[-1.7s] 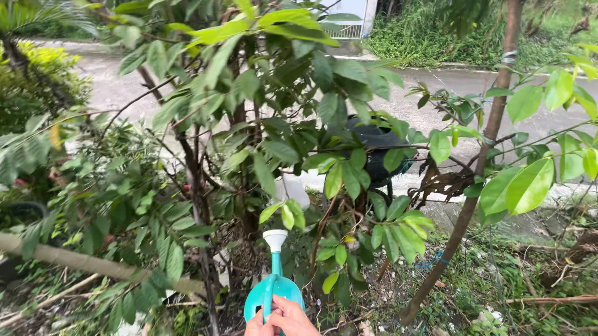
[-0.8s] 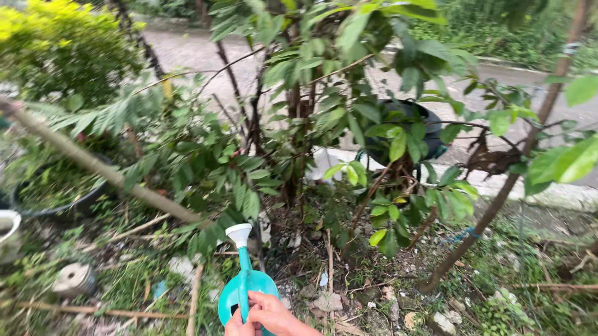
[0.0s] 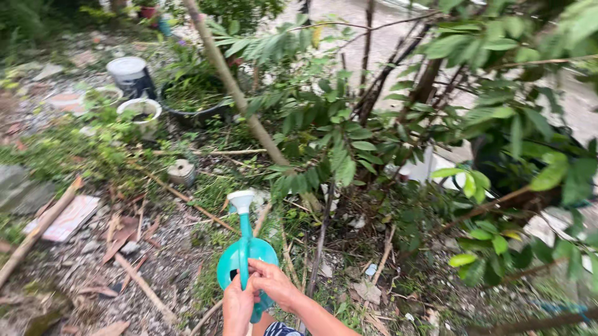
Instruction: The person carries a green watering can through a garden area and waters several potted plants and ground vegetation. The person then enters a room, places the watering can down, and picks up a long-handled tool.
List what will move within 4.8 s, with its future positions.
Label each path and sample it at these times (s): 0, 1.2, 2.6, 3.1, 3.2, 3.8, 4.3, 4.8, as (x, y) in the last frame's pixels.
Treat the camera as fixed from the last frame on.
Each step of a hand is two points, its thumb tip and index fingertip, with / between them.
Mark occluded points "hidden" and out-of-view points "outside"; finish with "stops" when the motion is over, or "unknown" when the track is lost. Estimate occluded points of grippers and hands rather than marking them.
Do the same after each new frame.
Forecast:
green watering can with white sprinkler head: (247, 261) (139, 246) outside outside outside outside outside outside
left hand: (255, 273)/(256, 270) (152, 250)/(156, 245) outside outside outside outside outside outside
right hand: (252, 283)/(239, 270) (152, 251)/(145, 244) outside outside outside outside outside outside

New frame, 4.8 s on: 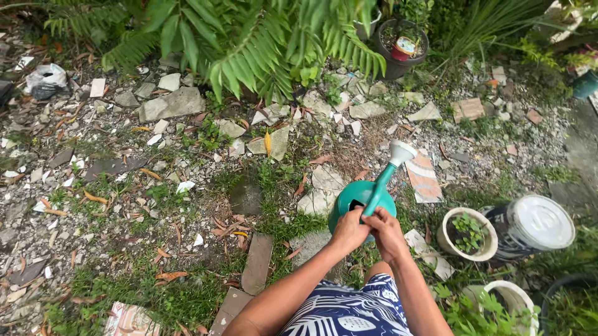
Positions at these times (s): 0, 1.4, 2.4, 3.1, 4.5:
green watering can with white sprinkler head: (365, 204) (468, 132) (566, 95) outside outside
left hand: (371, 221)/(370, 214) (462, 148)/(464, 147) (554, 103)/(556, 103) outside outside
right hand: (366, 217)/(364, 208) (465, 142)/(463, 133) (553, 98)/(558, 94) outside outside

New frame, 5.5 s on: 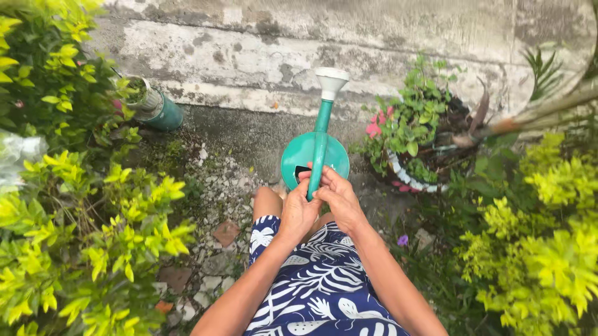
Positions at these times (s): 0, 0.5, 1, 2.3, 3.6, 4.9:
green watering can with white sprinkler head: (316, 160) (285, 58) outside outside outside outside
left hand: (324, 194)/(322, 182) (295, 93)/(297, 87) outside outside outside outside
right hand: (318, 194)/(308, 166) (286, 89)/(278, 67) outside outside outside outside

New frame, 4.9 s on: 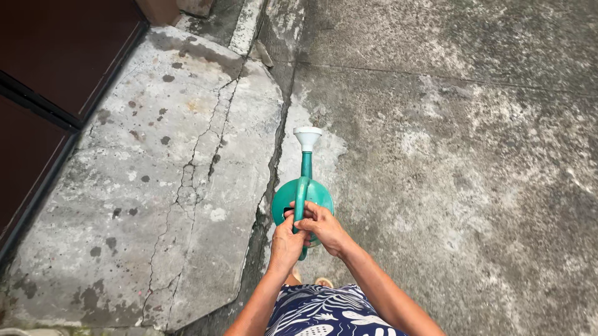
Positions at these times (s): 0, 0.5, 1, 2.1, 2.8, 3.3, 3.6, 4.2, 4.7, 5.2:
green watering can with white sprinkler head: (303, 202) (283, 123) (270, 63) outside outside outside outside outside outside outside
left hand: (308, 227)/(309, 219) (287, 142)/(287, 137) (276, 78)/(276, 78) outside outside outside outside outside outside outside
right hand: (299, 224)/(291, 207) (279, 135)/(274, 125) (269, 73)/(263, 67) outside outside outside outside outside outside outside

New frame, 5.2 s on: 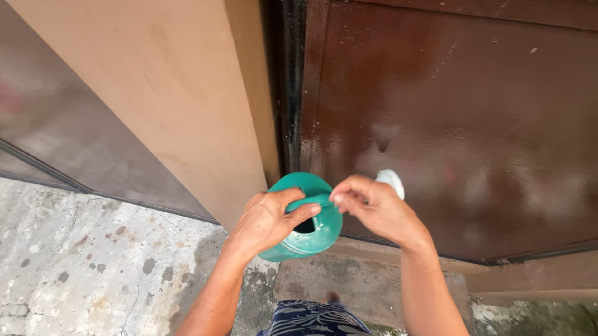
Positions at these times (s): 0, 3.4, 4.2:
green watering can with white sprinkler head: (303, 217) (322, 204) (201, 255)
dark brown metal door: (453, 131) (453, 131) (358, 159)
left hand: (317, 209)/(304, 207) (337, 178)/(324, 174) (214, 237)/(217, 231)
right hand: (336, 200)/(333, 199) outside outside

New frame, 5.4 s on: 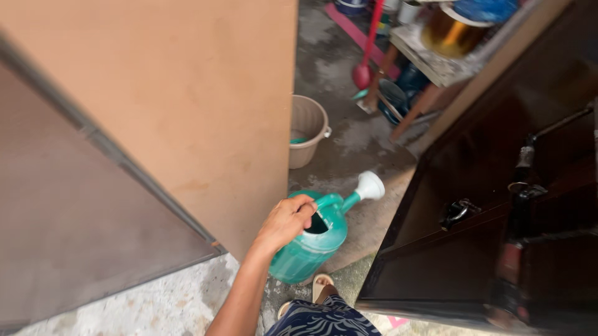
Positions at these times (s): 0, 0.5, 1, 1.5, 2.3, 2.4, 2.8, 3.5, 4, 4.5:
green watering can with white sprinkler head: (310, 233) (340, 201) (355, 167) (365, 156) (364, 133) (365, 134) (369, 127) stops
dark brown metal door: (495, 205) (503, 188) (525, 222) stops
machete with long white handle: hidden hidden hidden hidden hidden hidden (425, 14) (452, 10) (443, 10) (407, 119)
left hand: (315, 206)/(316, 210) (349, 187)/(350, 184) (363, 172)/(362, 166) (369, 169)/(367, 165) (367, 146)/(362, 140) (367, 146)/(362, 140) (369, 128)/(367, 131) (436, 22)/(434, 7) (431, 31)/(424, 32) (417, 122)/(413, 122)
right hand: (574, 185)/outside (533, 214)/(553, 195) (423, 183)/(432, 163) (409, 182)/(412, 166) (377, 122)/(377, 114) (378, 122)/(377, 113) (382, 119)/(382, 108) (399, 99)/(400, 87) (394, 179)/(395, 171) (417, 171)/(420, 160)

